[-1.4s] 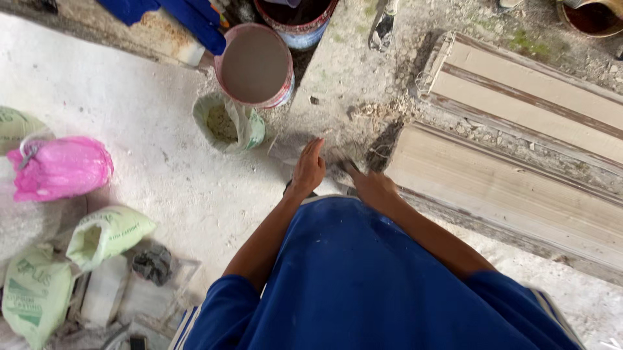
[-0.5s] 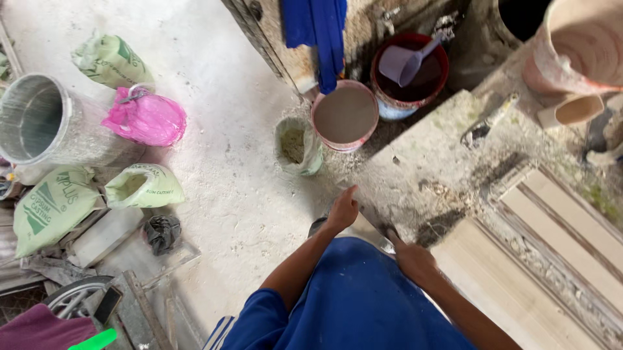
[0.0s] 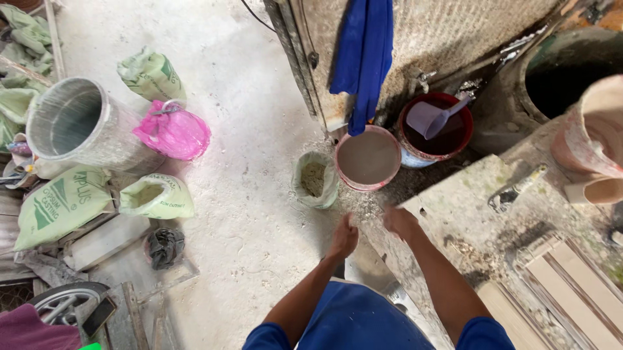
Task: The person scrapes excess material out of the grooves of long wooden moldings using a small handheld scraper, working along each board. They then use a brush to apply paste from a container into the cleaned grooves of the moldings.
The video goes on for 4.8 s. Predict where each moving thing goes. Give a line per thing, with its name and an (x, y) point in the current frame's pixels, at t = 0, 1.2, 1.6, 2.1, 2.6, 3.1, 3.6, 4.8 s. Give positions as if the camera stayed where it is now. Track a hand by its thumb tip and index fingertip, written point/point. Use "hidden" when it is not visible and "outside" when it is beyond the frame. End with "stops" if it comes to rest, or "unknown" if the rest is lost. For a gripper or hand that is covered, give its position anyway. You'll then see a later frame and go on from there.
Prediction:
scraper with red-tipped wooden handle: (389, 214) (407, 237) (421, 338) outside (401, 338) outside outside (416, 337)
scraper with plaster-crusted yellow handle: (518, 188) (518, 188) (518, 188) (518, 188) (518, 188) (518, 188) (518, 188) (433, 279)
left hand: (354, 225)/(351, 209) (354, 213)/(350, 202) (385, 236)/(384, 206) (404, 294)/(426, 268) (402, 281)/(419, 262) (423, 344)/(455, 331) (472, 205)/(504, 208) (405, 271)/(406, 255)
right hand: (383, 214)/(382, 203) (408, 252)/(410, 236) (413, 333)/(429, 326) outside outside outside outside (409, 337)/(421, 324)

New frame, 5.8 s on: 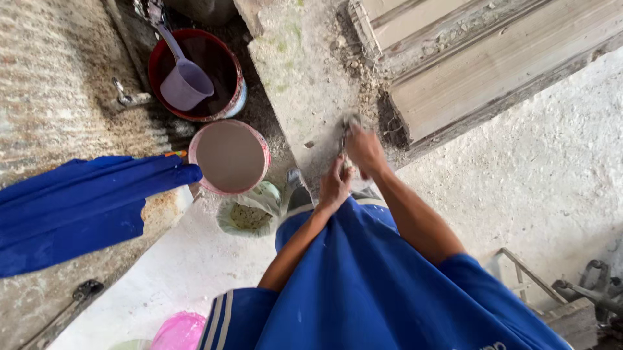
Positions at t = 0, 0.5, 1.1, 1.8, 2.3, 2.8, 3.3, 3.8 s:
scraper with red-tipped wooden handle: (356, 141) (352, 157) (363, 143) (357, 168) (367, 159) (364, 151) (358, 163) (360, 142)
left hand: (351, 167)/(344, 153) (350, 165)/(344, 156) (350, 163)/(342, 149) (347, 157)/(357, 168) (352, 153)/(360, 172) (347, 155)/(357, 169) (355, 162)/(361, 169) (347, 157)/(356, 166)
right hand: (351, 144)/(351, 137) (345, 146)/(348, 134) (356, 148)/(357, 151) (345, 151)/(347, 136) (361, 152)/(360, 146) (354, 144)/(354, 137) (348, 149)/(350, 135) (353, 140)/(353, 133)

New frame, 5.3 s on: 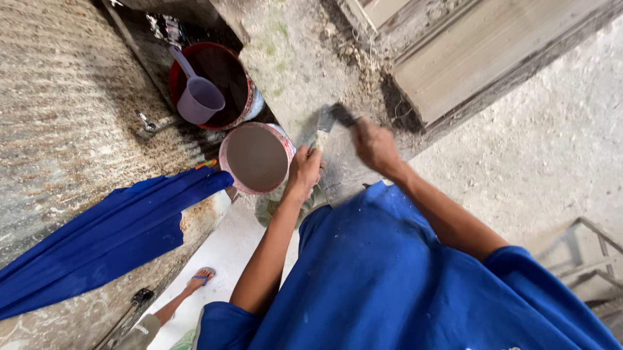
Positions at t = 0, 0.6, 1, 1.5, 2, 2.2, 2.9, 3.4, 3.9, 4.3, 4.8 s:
scraper with red-tipped wooden handle: (355, 123) (335, 114) (341, 99) (325, 114) (340, 131) (343, 125) (339, 117) (355, 107) (337, 141) (359, 137) (344, 154)
scraper with plaster-crusted yellow handle: (319, 140) (321, 132) (324, 132) (320, 134) (325, 139) (325, 142) (325, 141) (328, 137) (329, 139) (337, 148) (333, 151)
left hand: (319, 148)/(319, 155) (317, 142)/(322, 150) (325, 144)/(314, 145) (325, 148)/(313, 146) (328, 155)/(313, 148) (327, 157)/(317, 157) (330, 162)/(320, 161) (321, 157)/(316, 156) (324, 159)/(320, 157) (326, 165)/(323, 161) (333, 165)/(319, 166)
right hand: (354, 132)/(359, 129) (325, 124)/(341, 123) (336, 109)/(351, 106) (321, 127)/(336, 121) (333, 133)/(345, 126) (337, 130)/(348, 127) (340, 121)/(351, 123) (347, 111)/(363, 112) (334, 140)/(345, 135) (353, 138)/(367, 139) (341, 155)/(355, 151)

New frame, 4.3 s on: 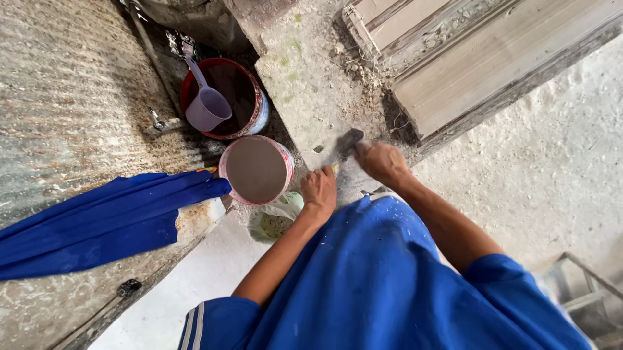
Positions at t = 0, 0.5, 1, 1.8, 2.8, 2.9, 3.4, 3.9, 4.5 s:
scraper with red-tipped wooden handle: (359, 151) (345, 166) (366, 146) (376, 140) (361, 155) (352, 160) (361, 149) (353, 163) (362, 147)
scraper with plaster-crusted yellow handle: (338, 161) (333, 165) (342, 166) (338, 163) (328, 169) (330, 163) (323, 167) (325, 169) (335, 153)
left hand: (327, 177)/(324, 172) (333, 177)/(319, 178) (340, 185)/(325, 183) (339, 175)/(332, 186) (323, 165)/(331, 179) (322, 166)/(328, 179) (312, 168)/(327, 181) (314, 171)/(318, 183) (324, 164)/(331, 166)
right hand: (354, 151)/(367, 153) (342, 166)/(355, 164) (356, 155)/(367, 158) (369, 145)/(380, 156) (359, 155)/(369, 160) (351, 160)/(364, 164) (350, 153)/(360, 158) (347, 156)/(359, 163) (361, 142)/(361, 149)

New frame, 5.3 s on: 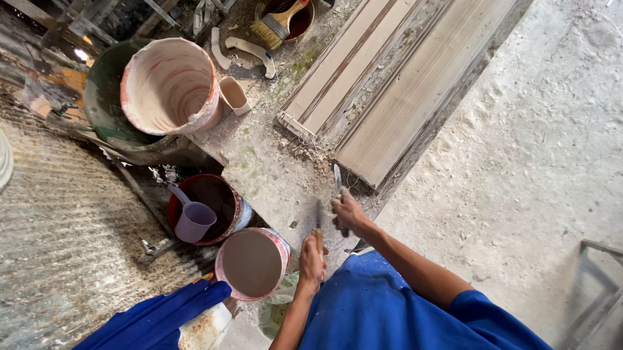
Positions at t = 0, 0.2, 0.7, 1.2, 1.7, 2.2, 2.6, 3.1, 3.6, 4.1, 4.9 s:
scraper with red-tipped wooden handle: (318, 235) (316, 222) (327, 221) (323, 220) (328, 221) (328, 217) (331, 216) (331, 216) (330, 216) (328, 216) (317, 230)
scraper with plaster-crusted yellow handle: (340, 194) (337, 204) (328, 202) (336, 226) (326, 201) (338, 222) (340, 209) (344, 209) (337, 201) (341, 221) (337, 199)
left hand: (309, 238)/(321, 240) (319, 223)/(326, 234) (332, 225)/(327, 221) (330, 218)/(328, 221) (335, 222)/(334, 223) (336, 222)/(331, 220) (336, 223)/(334, 218) (336, 219)/(331, 217) (335, 218)/(330, 216) (335, 218)/(334, 220) (322, 238)/(311, 234)
right hand: (330, 200)/(338, 190) (333, 203)/(336, 184) (330, 214)/(332, 212) (330, 214)/(332, 211) (327, 219)/(331, 210) (328, 220)/(328, 208) (338, 219)/(345, 219) (335, 212)/(341, 212) (334, 213)/(339, 213) (332, 222)/(339, 219) (336, 207)/(339, 208)

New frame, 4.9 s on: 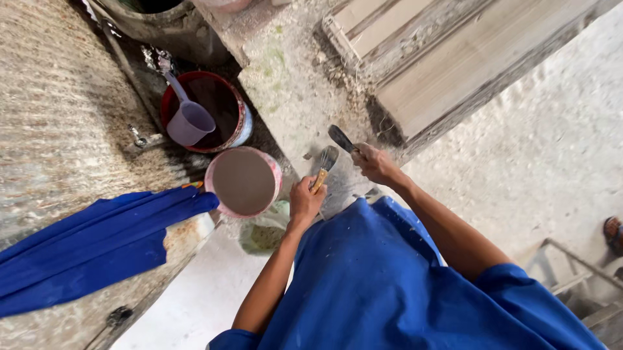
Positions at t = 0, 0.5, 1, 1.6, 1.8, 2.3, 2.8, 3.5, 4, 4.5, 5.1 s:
scraper with red-tipped wooden handle: (322, 176) (315, 184) (315, 191) (338, 178) (338, 175) (339, 175) (332, 179) (267, 169) (348, 160) (422, 70) (433, 24)
scraper with plaster-crusted yellow handle: (353, 150) (331, 179) (334, 184) (352, 187) (345, 161) (350, 181) (349, 166) (313, 204) (398, 168) (509, 22) outside
left hand: (325, 185)/(315, 178) (316, 191)/(312, 189) (312, 184)/(318, 188) (336, 177)/(338, 186) (339, 178)/(340, 186) (335, 176)/(338, 184) (331, 175)/(336, 193) (281, 167)/(279, 174) (366, 146)/(363, 158) (440, 72)/(431, 81) (448, 27)/(440, 34)
right hand: (351, 158)/(353, 159) (336, 174)/(342, 178) (340, 194)/(334, 178) (345, 178)/(347, 163) (339, 185)/(348, 181) (347, 181)/(350, 177) (344, 172)/(352, 159) (319, 210)/(315, 204) (404, 179)/(406, 174) (516, 49)/(502, 40) outside

